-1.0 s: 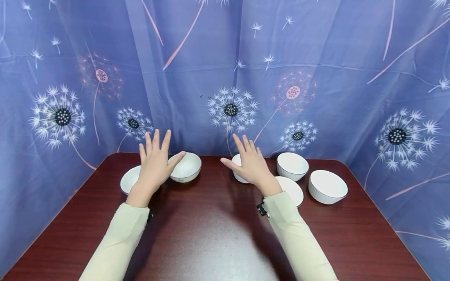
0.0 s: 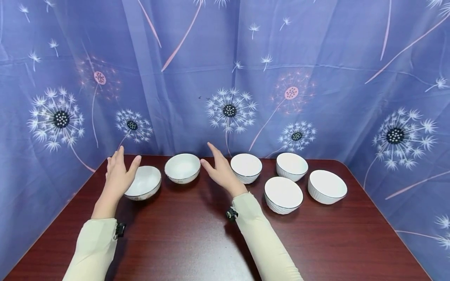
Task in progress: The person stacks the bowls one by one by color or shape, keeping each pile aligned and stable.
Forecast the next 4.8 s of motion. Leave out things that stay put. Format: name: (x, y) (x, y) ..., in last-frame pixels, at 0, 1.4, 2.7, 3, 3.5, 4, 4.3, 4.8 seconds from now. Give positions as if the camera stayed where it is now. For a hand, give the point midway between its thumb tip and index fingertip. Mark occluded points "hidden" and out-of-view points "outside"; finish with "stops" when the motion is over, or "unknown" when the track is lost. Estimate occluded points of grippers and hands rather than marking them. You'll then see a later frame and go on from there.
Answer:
white floral bowl: (183, 169) (183, 168) (183, 169) (184, 171) (186, 172) (187, 175) (186, 178) (187, 186)
left hand: (132, 151) (126, 174) (127, 181) stops
right hand: (207, 151) (198, 166) (200, 168) (201, 168) (203, 169) (205, 171) (204, 173) (206, 179)

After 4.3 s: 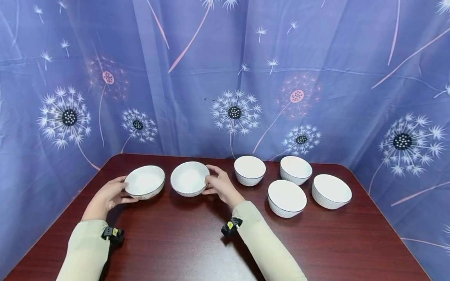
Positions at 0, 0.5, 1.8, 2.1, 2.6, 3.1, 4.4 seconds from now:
white floral bowl: (145, 182) (145, 182) (144, 182) (145, 182) (145, 182) (145, 182) (160, 171)
white floral bowl: (190, 179) (191, 186) (190, 196) (190, 196) (190, 196) (190, 196) (191, 202)
left hand: (131, 180) (131, 180) (130, 181) (131, 181) (131, 181) (131, 180) (146, 167)
right hand: (208, 174) (210, 179) (208, 188) (208, 189) (207, 186) (203, 190) (205, 193)

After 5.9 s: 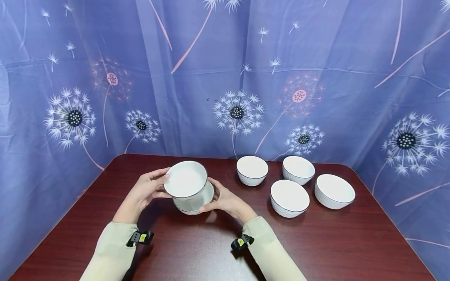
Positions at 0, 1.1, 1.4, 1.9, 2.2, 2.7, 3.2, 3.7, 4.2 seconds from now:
white floral bowl: (186, 180) (192, 187) (194, 189) stops
left hand: (172, 173) (179, 175) (181, 177) (181, 178) (181, 178) (180, 179) (177, 178) (178, 174) (185, 168)
right hand: (206, 192) (207, 193) (207, 194) (207, 194) (207, 193) (207, 192) (208, 193) (213, 194) (222, 183)

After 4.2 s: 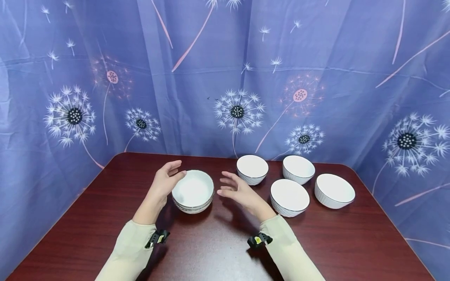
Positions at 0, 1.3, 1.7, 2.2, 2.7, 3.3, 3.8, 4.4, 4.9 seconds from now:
left hand: (185, 167) (231, 156) (239, 160) (241, 163) (240, 164) (242, 168) stops
right hand: (223, 182) (268, 169) (285, 170) (303, 174) (310, 181) (309, 189) (306, 193) stops

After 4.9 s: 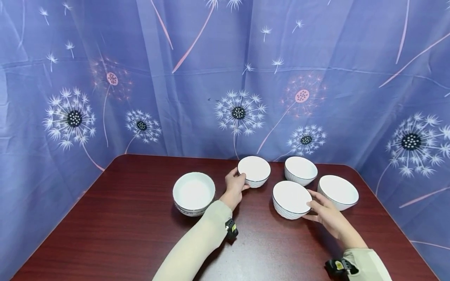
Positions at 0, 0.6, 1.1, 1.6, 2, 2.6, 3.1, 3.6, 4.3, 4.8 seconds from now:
white textured dark-rimmed bowl: (254, 172) (256, 173) (256, 176) (255, 180) (253, 186) (253, 193) (253, 197) stops
left hand: (243, 172) (245, 173) (244, 175) (241, 180) (239, 185) (239, 193) (238, 196) (238, 198) (239, 197) (241, 190)

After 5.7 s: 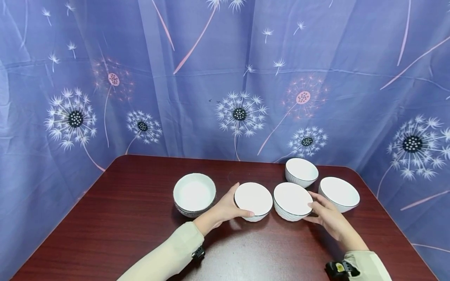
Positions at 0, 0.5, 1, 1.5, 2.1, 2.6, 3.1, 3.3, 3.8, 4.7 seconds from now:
white textured dark-rimmed bowl: (253, 201) (253, 202) (253, 201) (253, 202) (253, 201) (253, 202) (253, 203) (253, 203) (253, 205) (253, 211)
white textured dark-rimmed bowl: (293, 201) (293, 201) (295, 192) (292, 185) (281, 181) (273, 180) (266, 181) (265, 181) (259, 185) (253, 191)
right hand: (310, 197) (310, 196) (313, 189) (309, 181) (299, 176) (291, 173) (285, 175) (282, 175) (278, 177) (272, 182)

